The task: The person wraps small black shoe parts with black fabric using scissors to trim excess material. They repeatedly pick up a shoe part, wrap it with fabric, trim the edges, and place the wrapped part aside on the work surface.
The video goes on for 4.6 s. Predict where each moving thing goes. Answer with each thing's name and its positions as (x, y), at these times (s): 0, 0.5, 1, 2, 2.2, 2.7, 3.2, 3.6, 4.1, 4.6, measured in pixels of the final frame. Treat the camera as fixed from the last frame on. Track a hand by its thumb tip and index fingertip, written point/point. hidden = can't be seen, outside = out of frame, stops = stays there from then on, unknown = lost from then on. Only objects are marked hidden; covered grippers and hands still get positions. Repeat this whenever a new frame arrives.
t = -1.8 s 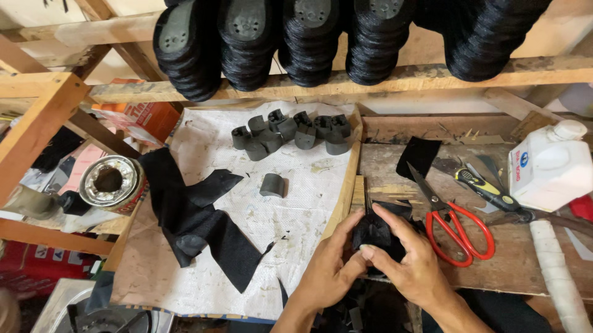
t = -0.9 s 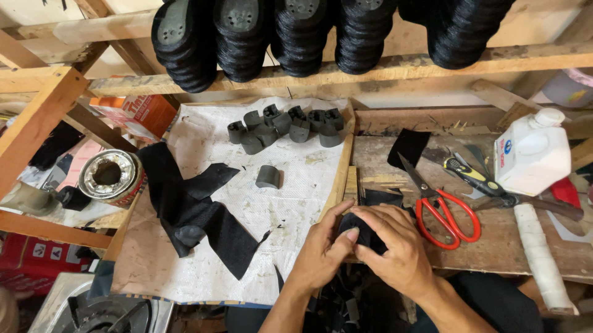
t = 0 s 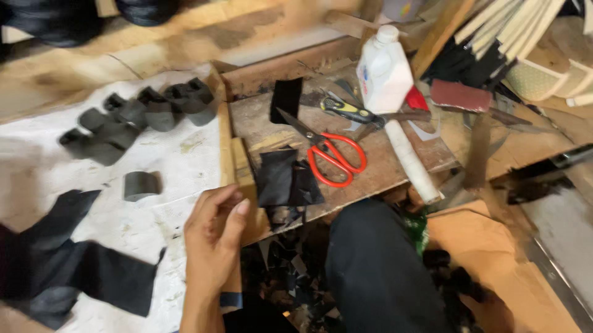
red-handled scissors: (317, 140) (317, 140) (317, 140) (317, 140) (317, 132) (310, 195) (306, 218) (306, 217) (308, 217) (306, 211)
black fabric piece: (276, 176) (265, 183) (233, 191) (243, 216) (259, 221) (239, 214) (242, 218) (251, 220) (250, 219) (268, 213)
left hand: (244, 205)/(241, 186) (246, 230)/(230, 198) (179, 199)/(183, 186) (212, 202)/(218, 198) (240, 207)/(243, 204) (226, 196)/(230, 201) (237, 195)/(240, 195) (249, 195)/(253, 193) (247, 193)/(250, 193) (267, 188)/(270, 187)
right hand: (449, 282)/(470, 277) (398, 223)/(403, 211) (227, 200)/(225, 167) (317, 157)/(323, 132) (331, 159)/(334, 132) (318, 224)/(323, 220) (322, 230)/(316, 230) (325, 230)/(314, 230) (328, 228)/(320, 229) (323, 219)/(316, 223)

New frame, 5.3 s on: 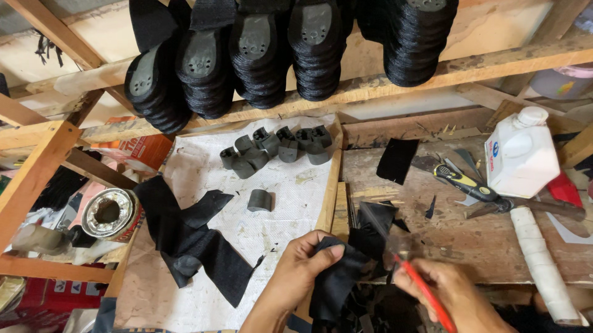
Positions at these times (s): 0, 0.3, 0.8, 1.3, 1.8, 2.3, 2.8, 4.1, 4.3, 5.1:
red-handled scissors: (402, 260) (428, 220) (424, 212) stops
black fabric piece: (337, 275) (364, 260) (390, 256) (416, 252) (383, 276) (370, 272) (362, 274) (343, 276) stops
grey heel block: (259, 201) (259, 201) (259, 201) (263, 201) (326, 234) (353, 253) (357, 254) (355, 256) (357, 256) (359, 265)
left hand: (340, 249)/(340, 252) (364, 248)/(359, 242) (390, 243)/(388, 228) (269, 209)/(257, 188) (293, 241)/(298, 220) (323, 250)/(329, 231) (328, 261)/(332, 236) (328, 259)/(321, 238) (331, 265)/(324, 240) (320, 275)/(329, 245)
right hand: (402, 280)/(403, 283) (429, 246)/(450, 239) (416, 250)/(412, 232) (423, 231)/(419, 225) (378, 255)/(376, 254) (363, 253)/(362, 252) (354, 255)/(355, 255) (347, 257)/(348, 252) (346, 258)/(349, 251) (351, 264)/(353, 262)

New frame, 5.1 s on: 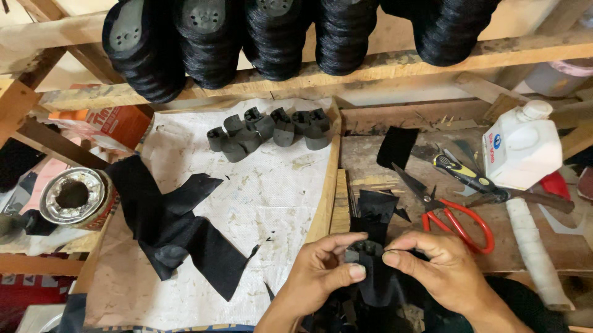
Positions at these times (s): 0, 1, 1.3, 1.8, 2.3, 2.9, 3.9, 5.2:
black fabric piece: (384, 276) (378, 268) (376, 270) (371, 263) (372, 265) (370, 274) (368, 265) (376, 263)
grey heel block: (363, 255) (351, 243) (350, 244) (353, 244) (349, 236) (356, 258) (349, 246) (351, 246)
left hand: (360, 272)/(364, 239) (354, 264)/(345, 229) (353, 266)/(345, 230) (349, 262)/(348, 226) (354, 255)/(347, 226) (349, 275)/(357, 244) (351, 263)/(352, 231) (353, 269)/(348, 223)
right hand: (389, 259)/(388, 256) (397, 260)/(397, 252) (398, 264)/(400, 255) (389, 247)/(388, 244) (391, 258)/(394, 246) (388, 256)/(386, 251) (388, 249)/(389, 244) (389, 255)/(395, 251)

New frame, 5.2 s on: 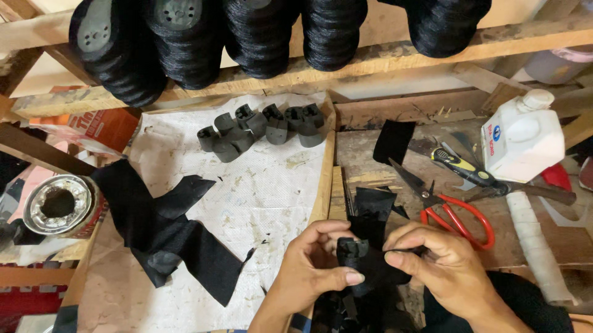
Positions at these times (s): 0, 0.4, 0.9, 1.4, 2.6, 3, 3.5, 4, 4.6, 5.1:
red-handled scissors: (430, 199) (430, 199) (430, 199) (430, 199) (430, 199) (428, 203) (429, 207) (398, 313) outside outside
black fabric piece: (378, 269) (374, 280) (381, 261) (375, 264) (373, 257) (345, 242) (351, 246) (341, 258) (365, 319) outside
grey heel block: (352, 253) (358, 264) (355, 244) (349, 247) (353, 243) (319, 223) (325, 228) (315, 239) (337, 294) (345, 308)
left hand: (355, 279)/(348, 228) (354, 285)/(357, 241) (367, 266)/(355, 226) (358, 270)/(348, 234) (360, 266)/(354, 226) (323, 241)/(309, 202) (329, 244)/(314, 204) (319, 259)/(305, 216) (342, 319)/(325, 264) outside/(337, 279)
right hand: (392, 259)/(398, 254) (383, 264)/(391, 263) (379, 260)/(385, 250) (393, 256)/(397, 247) (368, 258)/(375, 246) (431, 235)/(449, 231) (442, 242)/(455, 234) (394, 328)/(390, 315) outside outside

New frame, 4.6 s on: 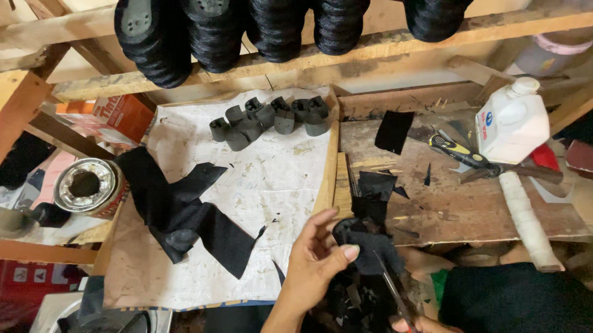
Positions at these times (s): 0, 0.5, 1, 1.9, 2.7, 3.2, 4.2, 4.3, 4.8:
red-handled scissors: (400, 303) (399, 308) (401, 305) (398, 301) (430, 265) (431, 201) stops
black fabric piece: (372, 252) (382, 264) (384, 268) (385, 265) (377, 274) (390, 272) (400, 304) (403, 309) (372, 290)
grey heel block: (348, 233) (355, 246) (360, 248) (366, 255) (366, 260) (382, 272) (393, 300) (398, 305) (375, 278)
left hand: (354, 250)/(337, 212) (365, 266)/(347, 225) (368, 268)/(351, 227) (374, 272)/(360, 231) (370, 281)/(359, 237) (386, 305)/(369, 250) (388, 308)/(385, 283) (392, 310)/(390, 286) (390, 300)/(381, 257)
right hand: (397, 313)/(399, 312) (396, 319)/(402, 321) (397, 323)/(407, 329) (397, 322)/(397, 327) (427, 290)/(440, 287) (438, 266)/(442, 246) (416, 319)/(433, 293) (406, 327)/(416, 287) (429, 290)/(428, 266)

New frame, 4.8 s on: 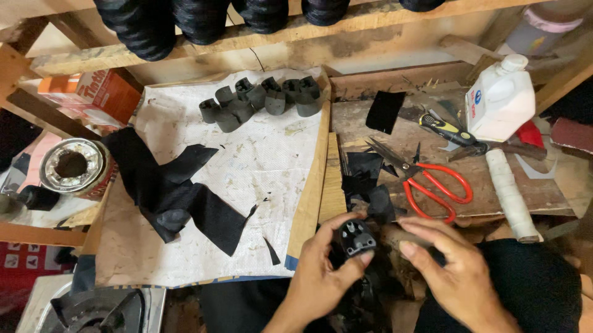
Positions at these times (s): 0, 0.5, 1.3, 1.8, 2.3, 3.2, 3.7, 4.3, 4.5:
red-handled scissors: (409, 170) (406, 170) (405, 263) (397, 260) (415, 265) (413, 256) (399, 271) (411, 265) (406, 262)
black fabric piece: (352, 250) (345, 238) (345, 238) (340, 237) (343, 240) (339, 239) (344, 236) (337, 230) (347, 233)
grey heel block: (356, 239) (347, 228) (347, 230) (342, 230) (344, 230) (341, 229) (343, 233) (339, 220) (349, 225)
left hand: (369, 258)/(362, 219) (357, 242)/(350, 210) (358, 245)/(345, 209) (353, 244)/(340, 206) (364, 250)/(341, 208) (362, 247)/(334, 208) (350, 246)/(337, 206) (354, 236)/(340, 204) (362, 245)/(351, 211)
right hand: (407, 250)/(407, 229) (428, 202)/(442, 181) (402, 298)/(414, 253) (400, 296)/(410, 255) (416, 298)/(429, 258) (410, 289)/(422, 257) (406, 309)/(411, 266) (414, 303)/(429, 258) (406, 296)/(421, 254)

